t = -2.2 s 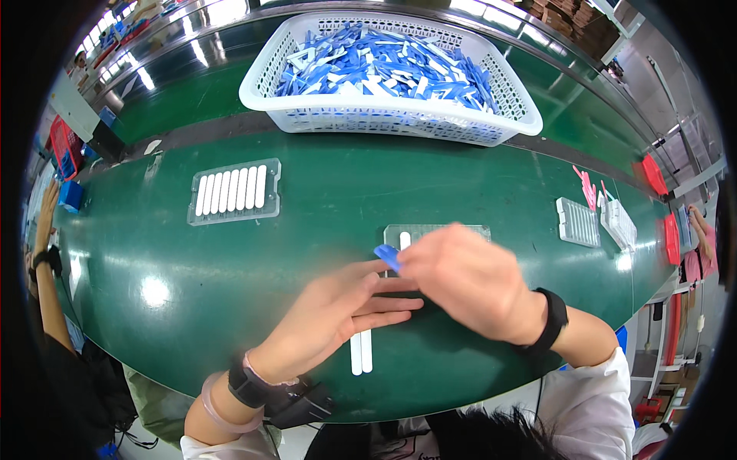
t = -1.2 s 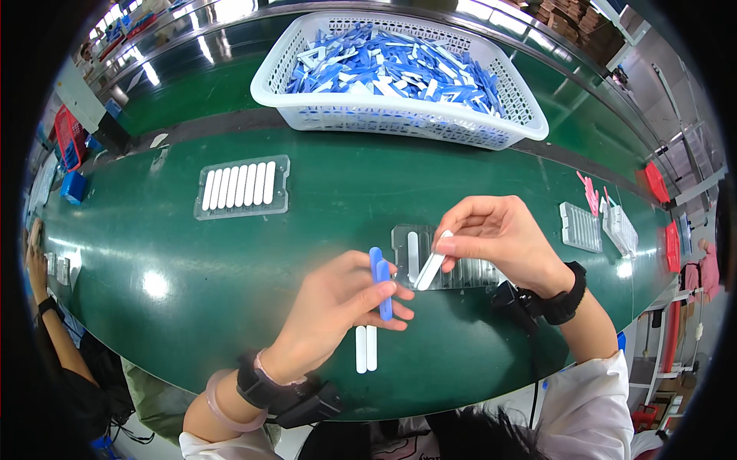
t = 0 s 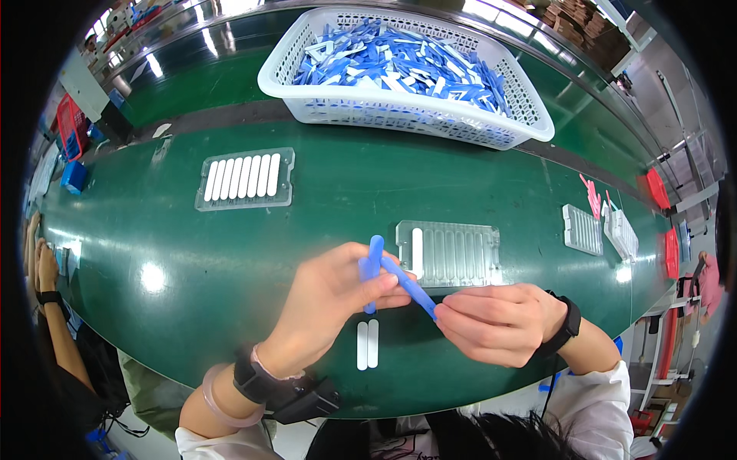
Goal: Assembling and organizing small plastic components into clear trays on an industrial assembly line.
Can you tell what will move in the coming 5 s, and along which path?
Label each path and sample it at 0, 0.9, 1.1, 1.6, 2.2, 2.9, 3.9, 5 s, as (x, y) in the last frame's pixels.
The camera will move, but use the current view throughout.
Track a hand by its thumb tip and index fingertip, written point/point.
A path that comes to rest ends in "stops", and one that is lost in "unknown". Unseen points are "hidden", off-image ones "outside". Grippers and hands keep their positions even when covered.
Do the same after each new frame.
bunch of blue and white strips: (373, 271) (379, 277) (380, 279) (389, 280) (398, 292) hidden hidden hidden
blue and white plastic strip: (363, 345) (363, 345) (363, 345) (363, 345) (363, 345) (363, 345) (359, 339) (440, 330)
blue and white plastic strip: (373, 344) (373, 344) (373, 344) (373, 344) (373, 344) (373, 344) (369, 340) (483, 355)
left hand: (390, 276)/(396, 262) (392, 287)/(394, 269) (394, 286)/(394, 263) (391, 278)/(402, 263) (401, 289)/(416, 274) (395, 283)/(416, 287) (357, 359)/(363, 316) (455, 349)/(458, 319)
right hand: (456, 313)/(454, 318) (412, 274)/(413, 252) (412, 275)/(411, 264) (463, 302)/(452, 282) (453, 229)/(457, 215) (460, 233)/(467, 224) (383, 343)/(384, 310) (508, 357)/(510, 349)

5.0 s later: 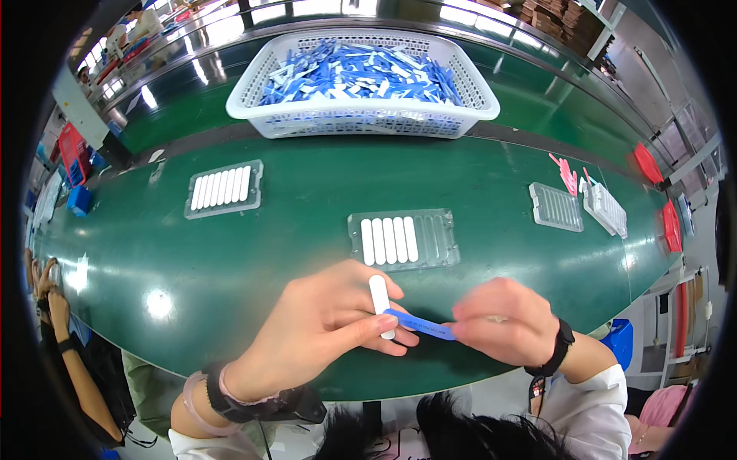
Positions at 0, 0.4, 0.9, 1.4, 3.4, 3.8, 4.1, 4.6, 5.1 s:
blue and white plastic strip: (381, 304) (374, 262) (377, 272) (379, 272) (431, 235) stops
blue and white plastic strip: (420, 325) (433, 222) (421, 238) (423, 249) (421, 236) stops
bunch of blue and white strips: hidden hidden hidden hidden hidden (332, 72) (326, 51) (396, 74) (396, 287)
left hand: (390, 319)/(394, 290) (382, 271)/(400, 261) (370, 272)/(386, 266) (369, 273)/(382, 271) (331, 112)/(337, 99) (328, 83)/(326, 78) (331, 51)/(333, 52) (406, 63)/(401, 65) (406, 289)/(413, 268)
right hand: (457, 332)/(453, 320) (460, 242)/(457, 225) (447, 283)/(425, 256) (443, 290)/(423, 266) (448, 291)/(436, 263) (444, 292)/(433, 266) (446, 291)/(435, 265) (452, 287)/(438, 264) (426, 266)/(411, 246)

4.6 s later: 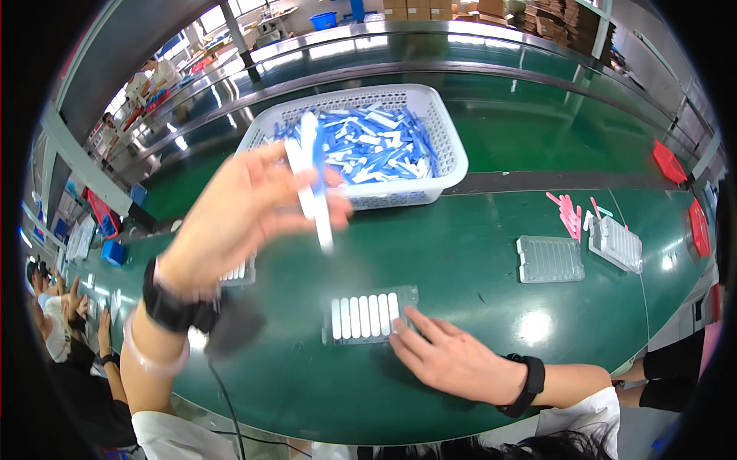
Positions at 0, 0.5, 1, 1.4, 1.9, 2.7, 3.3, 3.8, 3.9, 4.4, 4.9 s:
clear plastic slotted tray: (370, 316) (370, 316) (370, 316) (370, 316) (298, 255) (292, 254) stops
clear plastic slotted tray: (550, 259) (550, 259) (550, 259) (550, 259) (550, 259) (550, 259) (352, 321) (331, 324) stops
bunch of blue and white strips: (311, 178) (345, 363) (331, 356) (331, 368) (345, 380) (331, 352) (330, 346) (320, 332) (308, 317) (262, 292) (308, 326)
left hand: (311, 170)/(322, 160) (349, 367)/(362, 346) (332, 359)/(352, 344) (330, 370)/(348, 327) (343, 391)/(371, 368) (331, 357)/(345, 353) (324, 349)/(341, 341) (313, 337)/(328, 329) (303, 327)/(315, 317) (262, 298)/(273, 285) (301, 326)/(320, 312)
right hand: (419, 356)/(402, 335) (363, 351)/(355, 330) (416, 287)/(419, 270) (415, 342)/(397, 268) (335, 275)/(326, 215) (544, 291)/(533, 226) (357, 344)/(347, 305) (339, 310)/(340, 303) (339, 290)/(339, 282) (333, 368)/(315, 343) (304, 312)/(308, 305)

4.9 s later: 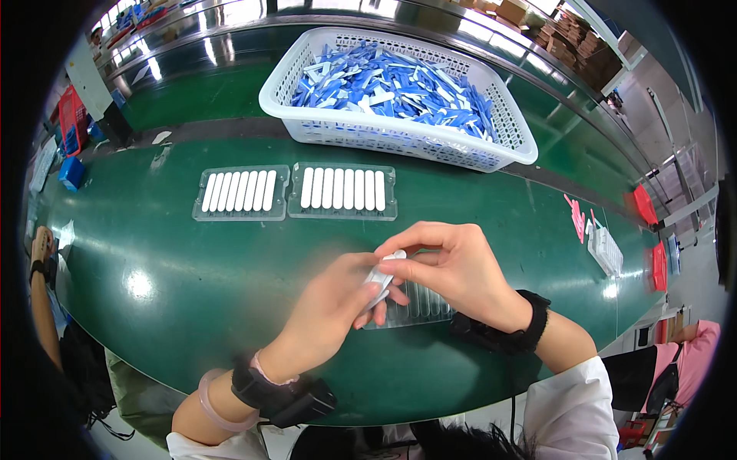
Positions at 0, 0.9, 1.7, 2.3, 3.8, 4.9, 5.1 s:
bunch of blue and white strips: (380, 279) (380, 284) (363, 265) (374, 274) (374, 280) hidden hidden
left hand: (377, 279)/(391, 263) (380, 290)/(389, 280) (358, 264)/(369, 263) (373, 277)/(371, 277) (373, 284)/(378, 279) (400, 328)/(414, 357) (393, 313)/(413, 340)
right hand: (390, 262)/(384, 253) (400, 287)/(401, 256) (416, 343)/(401, 322) (421, 254)/(420, 240) (427, 324)/(420, 304) (428, 310)/(420, 301) (439, 265)/(440, 257)

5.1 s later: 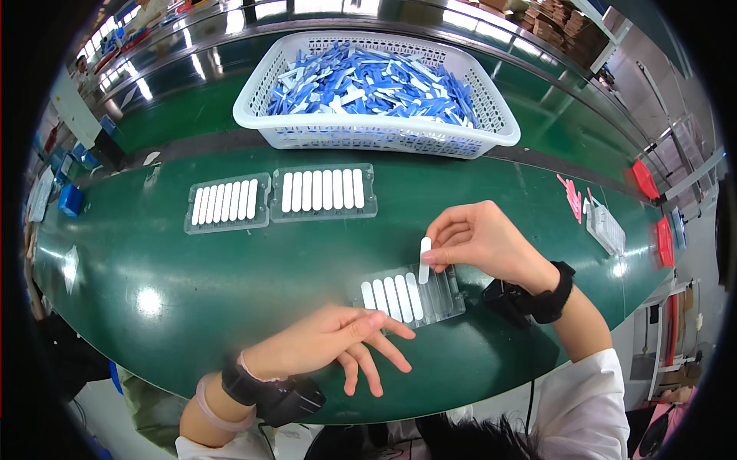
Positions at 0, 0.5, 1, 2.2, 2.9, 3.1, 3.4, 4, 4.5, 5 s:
bunch of blue and white strips: hidden hidden hidden (298, 80) (313, 59) (401, 152) (420, 304) (360, 285) (386, 314) (378, 310)
left hand: (380, 308)/(406, 335) (374, 313)/(396, 301) (289, 124)/(264, 111) (306, 89)/(300, 83) (315, 51)/(320, 55) (408, 151)/(409, 147) (426, 313)/(429, 291) (357, 289)/(379, 278) (388, 321)/(406, 296) (379, 314)/(398, 296)
right hand: (427, 256)/(428, 249) (438, 327)/(420, 245) (420, 324)/(401, 253) (421, 323)/(401, 259) (419, 331)/(398, 265) (449, 267)/(446, 227) (450, 304)/(443, 278) (454, 313)/(438, 295) (429, 305)/(417, 294) (449, 278)/(443, 248)

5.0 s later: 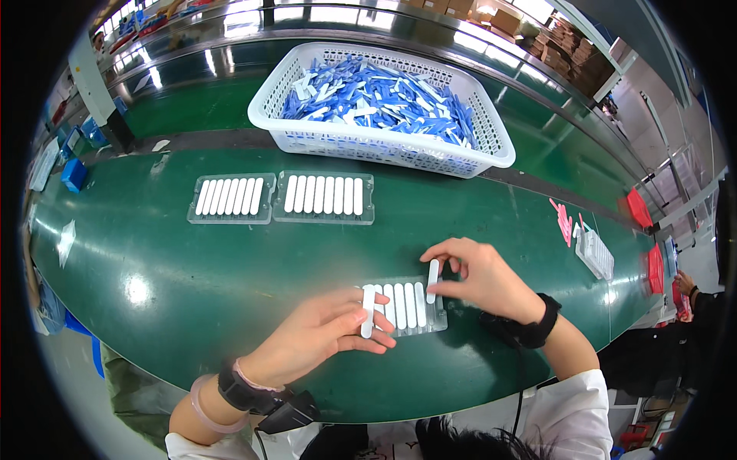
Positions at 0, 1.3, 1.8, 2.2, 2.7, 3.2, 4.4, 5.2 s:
clear plastic slotted tray: (231, 198) (231, 198) (123, 196) (86, 196) (76, 193) stops
clear plastic slotted tray: (325, 197) (325, 197) (187, 195) (125, 191) (108, 188) stops
clear plastic slotted tray: (401, 307) (405, 213) (257, 205) (177, 197) (156, 191) stops
bunch of blue and white strips: (367, 312) (395, 346) (407, 361) (407, 365) (392, 366) (354, 277) hidden hidden
left hand: (368, 315)/(387, 300) (394, 346)/(421, 321) (399, 359)/(422, 352) (403, 365)/(416, 366) (392, 367)/(402, 367) (350, 282)/(360, 270) (361, 57)/(313, 28) (577, 269)/(582, 128)
right hand: (436, 289)/(432, 259) (444, 246)/(441, 177) (309, 237)/(300, 165) (220, 223)/(214, 162) (193, 225)/(188, 162) (342, 238)/(342, 220) (430, 156)/(435, 114) (529, 113)/(452, 53)

